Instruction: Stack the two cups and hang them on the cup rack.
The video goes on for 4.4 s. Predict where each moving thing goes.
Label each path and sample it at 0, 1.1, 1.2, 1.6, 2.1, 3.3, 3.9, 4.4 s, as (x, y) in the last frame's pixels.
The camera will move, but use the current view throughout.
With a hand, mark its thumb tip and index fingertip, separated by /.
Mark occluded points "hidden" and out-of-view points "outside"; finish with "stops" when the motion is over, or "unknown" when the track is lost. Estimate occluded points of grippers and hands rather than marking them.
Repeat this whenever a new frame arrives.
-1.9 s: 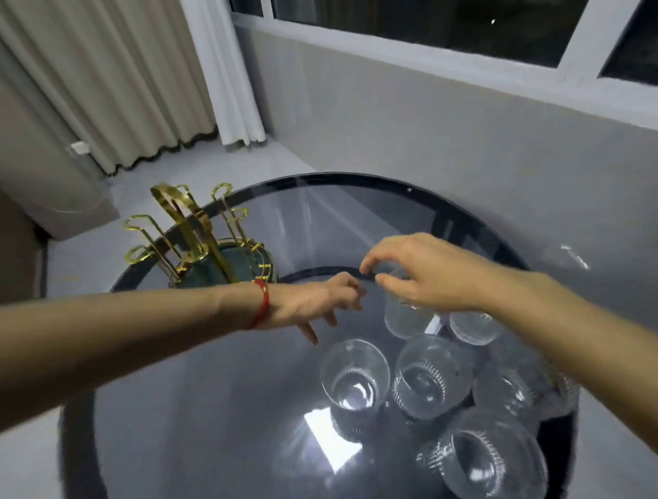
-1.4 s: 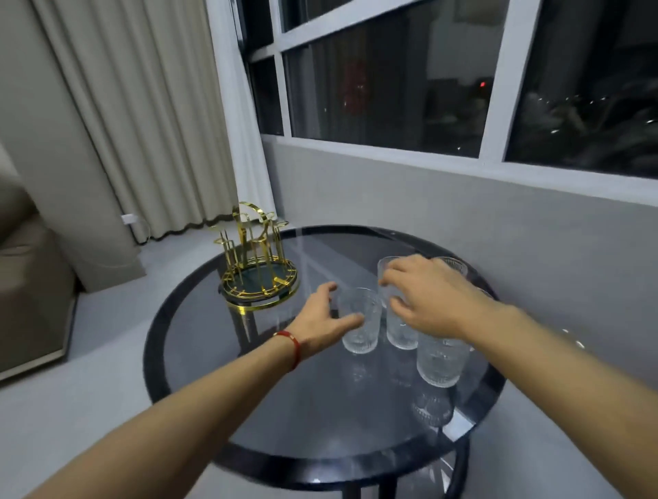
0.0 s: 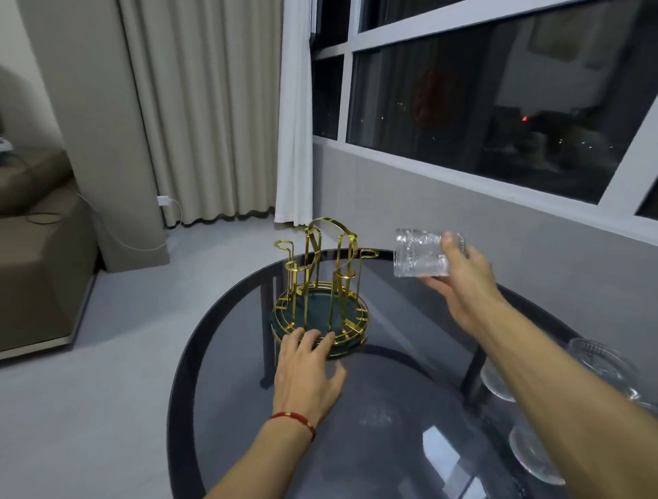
clear textured glass cup: (427, 253) (346, 253) (349, 255) stops
clear textured glass cup: outside outside outside outside outside (422, 373) (392, 197) (319, 229)
left hand: (342, 357)/(330, 327) (343, 356)/(333, 326) (341, 356)/(333, 326) (365, 366)/(359, 325) outside/(562, 430) (451, 376)/(405, 339) (368, 375)/(357, 338) (364, 371)/(357, 340)
right hand: (445, 236)/(432, 239) (340, 249)/(355, 224) (341, 251)/(352, 222) (407, 272)/(394, 258) (607, 449)/(582, 427) (453, 365)/(419, 372) (397, 180)/(421, 179) (312, 220)/(321, 195)

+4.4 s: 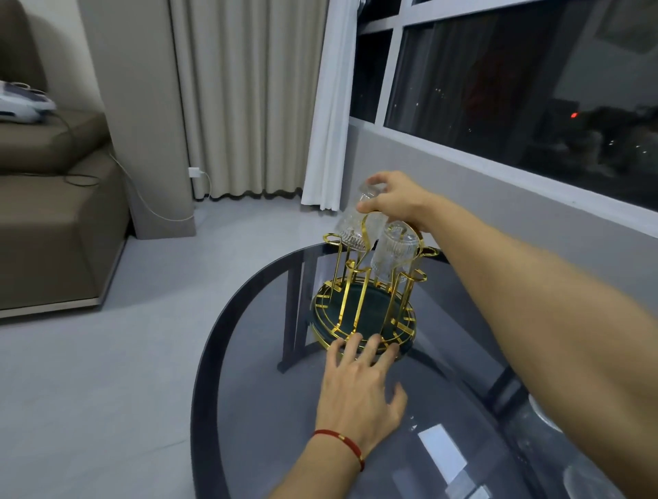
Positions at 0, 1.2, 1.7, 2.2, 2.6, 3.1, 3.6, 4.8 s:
clear textured glass cup: (361, 219) (359, 250) stops
clear textured glass cup: (591, 481) (591, 481) (591, 481) (515, 420) (485, 328) (459, 254) (431, 277) (444, 276)
left hand: (402, 383)/(394, 346) (432, 403)/(425, 353) outside/(613, 407) (587, 446)/(505, 384) (392, 387)/(380, 340) (398, 401)/(388, 347) (399, 399)/(390, 348) (604, 426)/(549, 351)
right hand: (357, 209)/(367, 182) (522, 327)/(498, 309) outside (579, 438)/(534, 430) (527, 321)/(519, 328) (465, 227)/(493, 212) (418, 262)/(432, 240) (646, 486)/(617, 433)

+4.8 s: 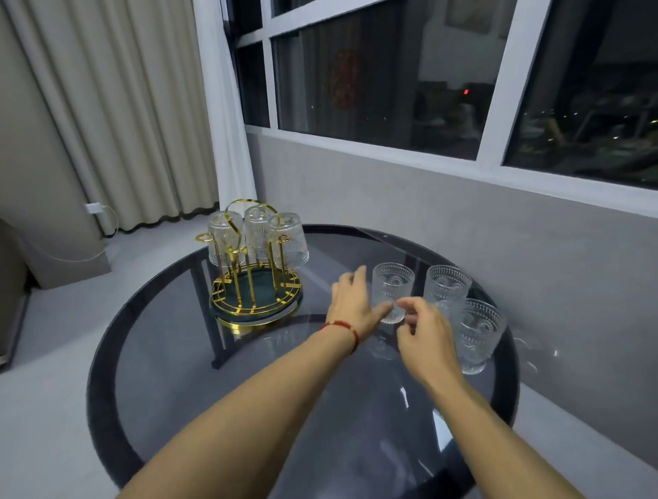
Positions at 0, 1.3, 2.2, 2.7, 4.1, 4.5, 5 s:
clear textured glass cup: (392, 291) (290, 284) (214, 250) (208, 261) (215, 261) stops
clear textured glass cup: (476, 335) (476, 335) (476, 335) (476, 335) (421, 331) (343, 316) (339, 279)
left hand: (391, 303)/(361, 267) (247, 337)/(247, 298) (263, 340)/(246, 302) (263, 342)/(247, 305) (403, 350)/(381, 306) (344, 303)/(315, 300) (275, 335)/(263, 305)
right hand: (409, 328)/(397, 304) (307, 275)/(296, 272) (193, 234)/(203, 212) (202, 254)/(205, 228) (402, 347)/(427, 310) (343, 316)/(354, 300) (350, 270)/(349, 271)

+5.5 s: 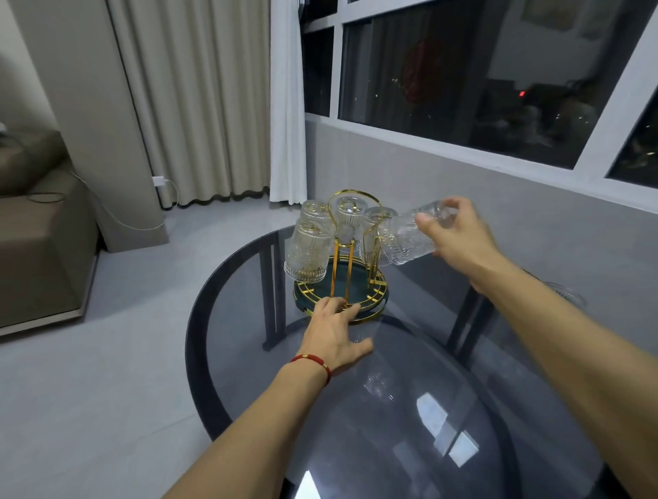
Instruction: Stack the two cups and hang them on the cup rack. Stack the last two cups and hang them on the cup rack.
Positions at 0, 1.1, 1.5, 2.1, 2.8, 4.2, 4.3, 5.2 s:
clear textured glass cup: (414, 234) (377, 259) (385, 262) (385, 262) (385, 262) (385, 262) (385, 262) hidden
clear textured glass cup: (563, 296) (563, 296) (563, 296) (555, 313) (470, 344) (348, 235) (348, 232) (345, 273)
left hand: (370, 337)/(356, 302) (373, 337)/(356, 301) (437, 357)/(424, 317) (488, 398)/(477, 357) (466, 329)/(431, 307) (360, 350)/(350, 303) (359, 351)/(350, 304) (349, 339)/(345, 314)
right hand: (417, 212)/(443, 198) (370, 266)/(374, 222) (466, 301)/(464, 273) (522, 320)/(569, 312) (459, 356)/(455, 320) (350, 206)/(368, 191) (349, 200)/(366, 194) (334, 243)/(340, 241)

